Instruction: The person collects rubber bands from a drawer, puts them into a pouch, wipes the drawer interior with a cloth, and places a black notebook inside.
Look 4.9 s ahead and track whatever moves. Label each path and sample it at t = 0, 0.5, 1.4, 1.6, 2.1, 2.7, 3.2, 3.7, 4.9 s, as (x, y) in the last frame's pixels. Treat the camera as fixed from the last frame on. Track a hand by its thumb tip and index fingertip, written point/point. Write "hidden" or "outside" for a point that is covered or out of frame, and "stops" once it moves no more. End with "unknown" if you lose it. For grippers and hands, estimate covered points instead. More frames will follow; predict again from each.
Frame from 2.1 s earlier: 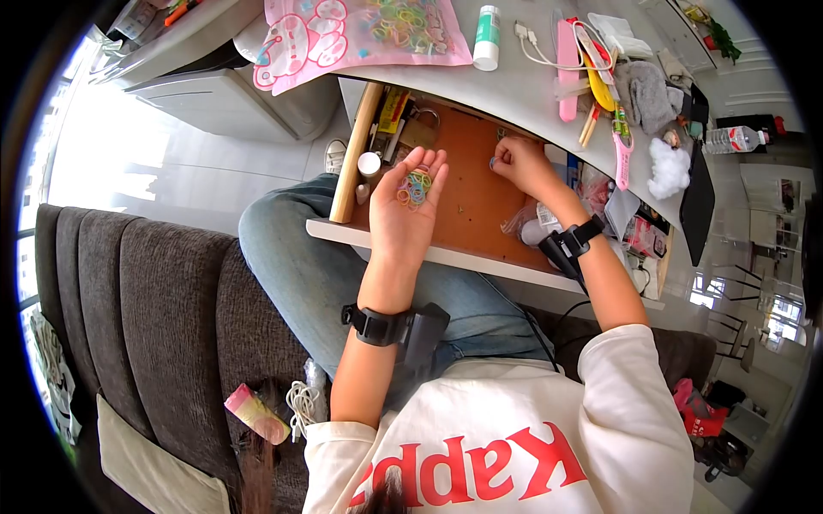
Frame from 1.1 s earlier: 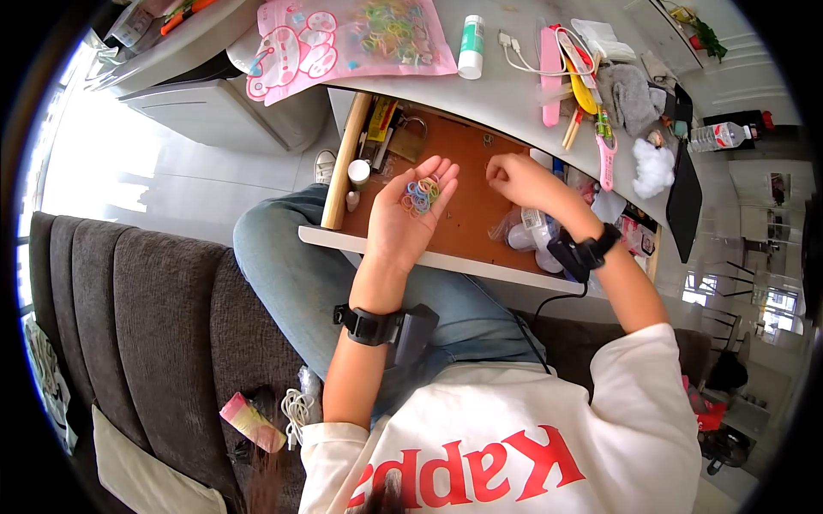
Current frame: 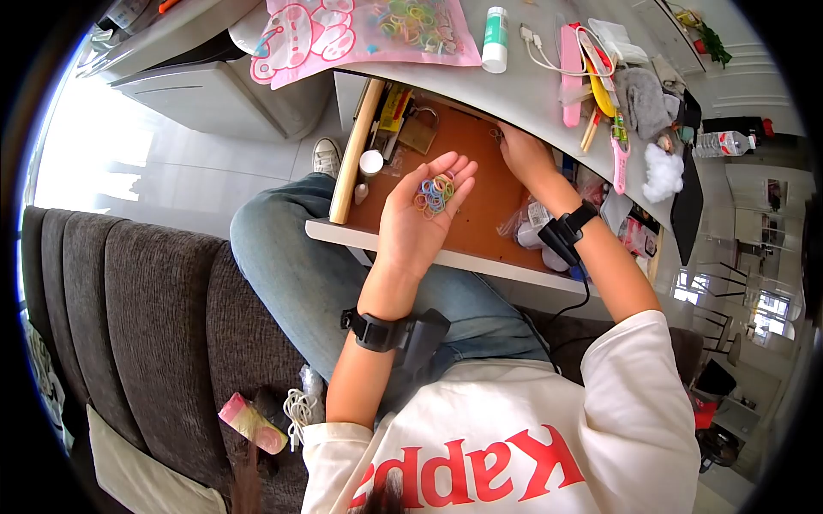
bunch of colorful rubber bands: (435, 194) (434, 195) (441, 192) (442, 192) (423, 185) (419, 188) (415, 190) (378, 200) (379, 200)
left hand: (421, 164)/(453, 156) (421, 166)/(454, 157) (429, 165)/(454, 161) (432, 165)/(457, 161) (409, 162)/(430, 144) unknown
right hand: (507, 137)/(499, 120) (491, 126)/(491, 117) (459, 191)/(456, 175) (473, 195)/(463, 176) (524, 169)/(517, 163) (531, 173)/(530, 170) (525, 177)/(526, 174) (442, 183)/(445, 176) (424, 178)/(426, 169)

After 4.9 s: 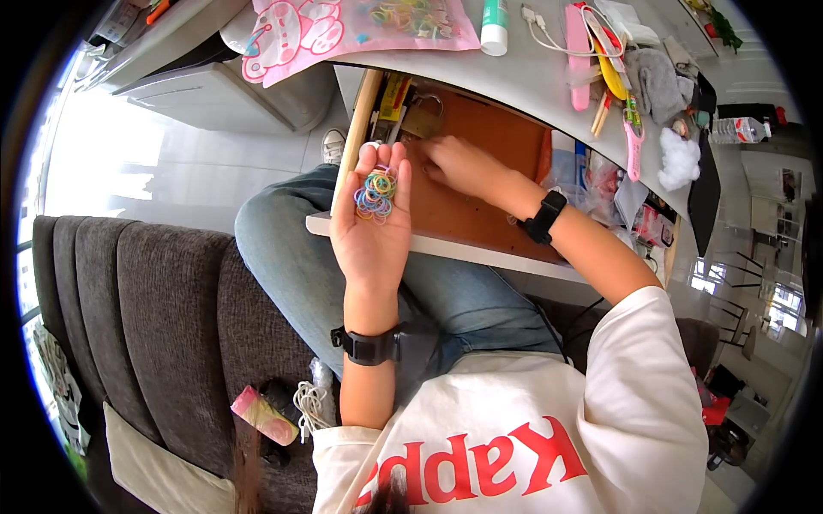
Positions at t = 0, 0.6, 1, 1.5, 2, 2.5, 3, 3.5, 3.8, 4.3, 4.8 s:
bunch of colorful rubber bands: (375, 194) (390, 191) (440, 215) (452, 219) hidden hidden hidden hidden hidden hidden hidden
pink plastic zip pouch: (363, 24) (363, 24) (363, 24) (363, 24) (366, 4) outside (491, 311) (518, 302) (491, 304) (463, 324) (461, 325)
left hand: (350, 179)/(368, 147) (370, 169)/(394, 144) (426, 189)/(448, 172) (440, 171)/(452, 192) (287, 166)/(294, 215) (224, 210)/(238, 267) (291, 314)/(327, 268) (506, 318)/(504, 283) (482, 314)/(470, 305) (459, 319)/(446, 320) (471, 331)/(453, 330)
right hand: (429, 168)/(430, 158) (442, 177)/(447, 171) (472, 208)/(470, 194) (555, 184)/(543, 172) (301, 71)/(283, 35) outside (577, 334)/(579, 308) (566, 279)/(595, 225) (567, 300)/(582, 298) (524, 339)/(514, 337) (515, 339)/(509, 327)

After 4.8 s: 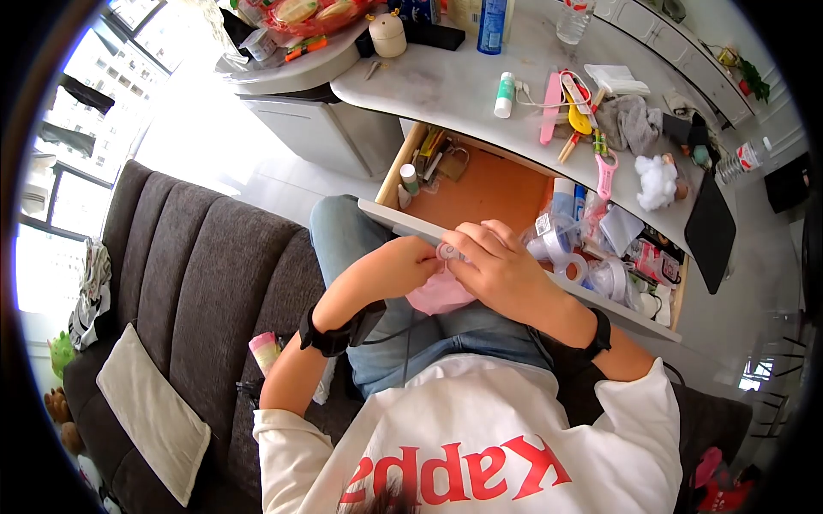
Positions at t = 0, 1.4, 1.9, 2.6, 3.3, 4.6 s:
pink plastic zip pouch: (442, 285) (491, 266) (489, 275) (473, 271) (482, 226) (487, 235)
left hand: (438, 268)/(429, 273) (471, 281)/(466, 271) (481, 291)/(478, 283) (375, 87)/(380, 86) (387, 63)/(386, 63) (390, 56)/(387, 56)
right hand: (464, 270)/(457, 255) (466, 322)/(454, 311) (479, 326)/(465, 314) (494, 319)/(481, 304) (498, 276)/(487, 258) (493, 286)/(483, 270)

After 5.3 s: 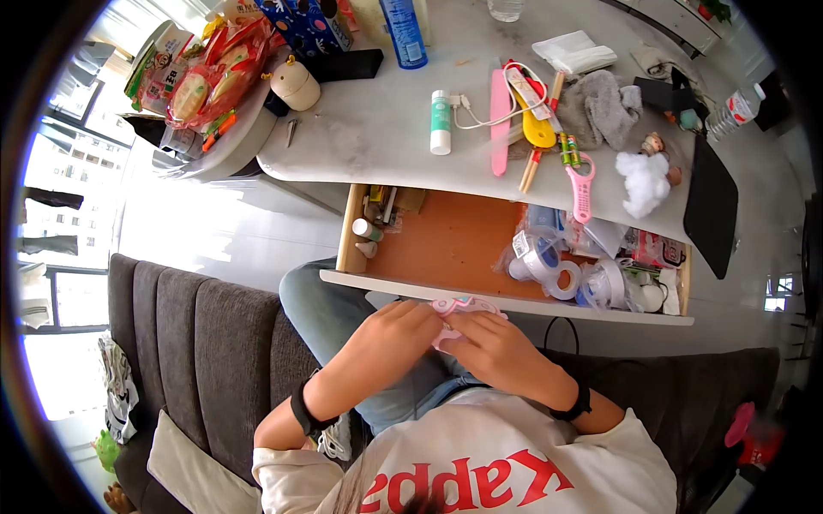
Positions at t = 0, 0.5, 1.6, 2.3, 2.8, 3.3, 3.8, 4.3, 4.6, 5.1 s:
pink plastic zip pouch: (458, 314) (445, 339) (458, 308) (453, 359) (436, 364) (448, 368) (454, 376) (445, 376) (448, 378) (442, 368)
left hand: (426, 344)/(431, 333) (388, 273)/(397, 262) (343, 127)/(338, 91) (426, 342)/(431, 332) (404, 356)/(409, 350) (425, 361)/(435, 355) (434, 371)/(438, 363) (419, 377)/(424, 370) (418, 382)/(425, 370) (413, 377)/(416, 366)
right hand: (457, 355)/(449, 339) (461, 367)/(452, 352) (474, 344)/(468, 328) (489, 350)/(489, 341) (488, 356)/(489, 343) (494, 371)/(490, 355) (490, 374)/(479, 361) (496, 369)/(495, 362) (489, 373)/(479, 364) (497, 365)/(498, 355)

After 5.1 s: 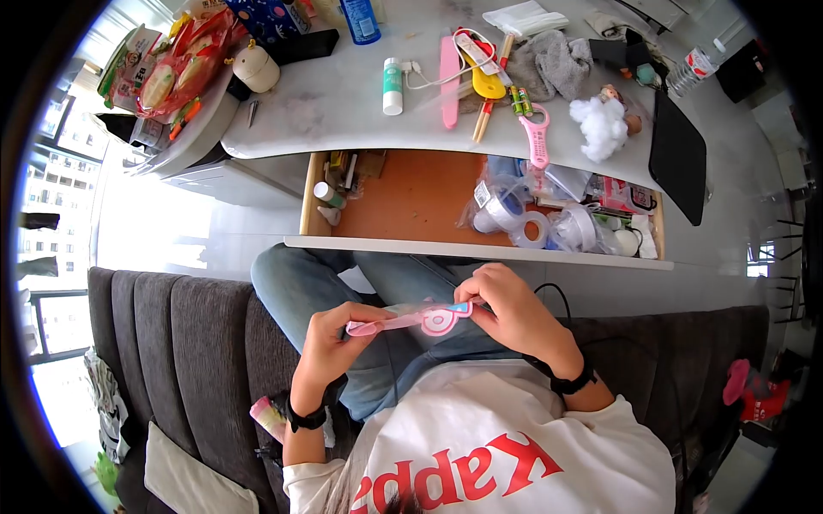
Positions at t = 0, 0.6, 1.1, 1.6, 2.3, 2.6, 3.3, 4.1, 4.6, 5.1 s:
pink plastic zip pouch: (409, 319) (400, 307) (404, 292) (398, 281) (396, 317) (396, 314) (392, 305) (375, 300) (385, 316) (394, 318)
left hand: (381, 332)/(382, 320) (386, 331)/(382, 320) (362, 319)/(356, 307) (392, 310)/(390, 300) (384, 332)/(386, 311) (369, 321)/(379, 306) (381, 298)/(377, 298) (350, 302)/(350, 288) (368, 326)/(365, 311) (356, 330)/(355, 322)
right hand: (467, 311)/(465, 298) (454, 317)/(447, 301) (464, 293)/(456, 274) (444, 310)/(424, 289) (443, 311)/(423, 298) (448, 308)/(433, 301) (407, 297)/(394, 280) (431, 273)/(431, 272) (432, 298)/(423, 290) (447, 304)/(438, 294)

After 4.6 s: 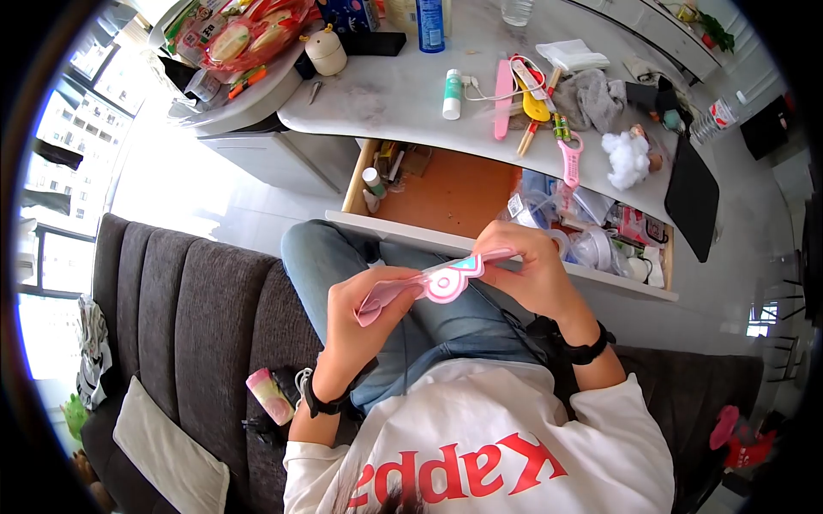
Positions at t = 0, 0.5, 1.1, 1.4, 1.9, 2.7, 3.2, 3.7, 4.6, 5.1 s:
pink plastic zip pouch: (431, 281) (438, 286) (420, 302) (419, 294) (416, 310) (416, 298) (407, 288) (393, 226) (322, 173) (372, 68)
left hand: (412, 290)/(413, 274) (397, 295)/(399, 286) (417, 303)/(420, 290) (412, 293)/(415, 265) (417, 317)/(416, 259) (389, 301)/(385, 296) (377, 286)/(375, 282) (316, 223)/(337, 211) (290, 199)/(303, 191) (362, 76)/(362, 74)
right hand: (476, 271)/(471, 261) (487, 280)/(483, 267) (451, 297)/(442, 289) (447, 290)/(444, 282) (439, 307)/(439, 298) (463, 293)/(457, 282) (471, 278)/(462, 267) (440, 260)/(430, 237) (507, 165)/(496, 156) (547, 69)/(543, 59)

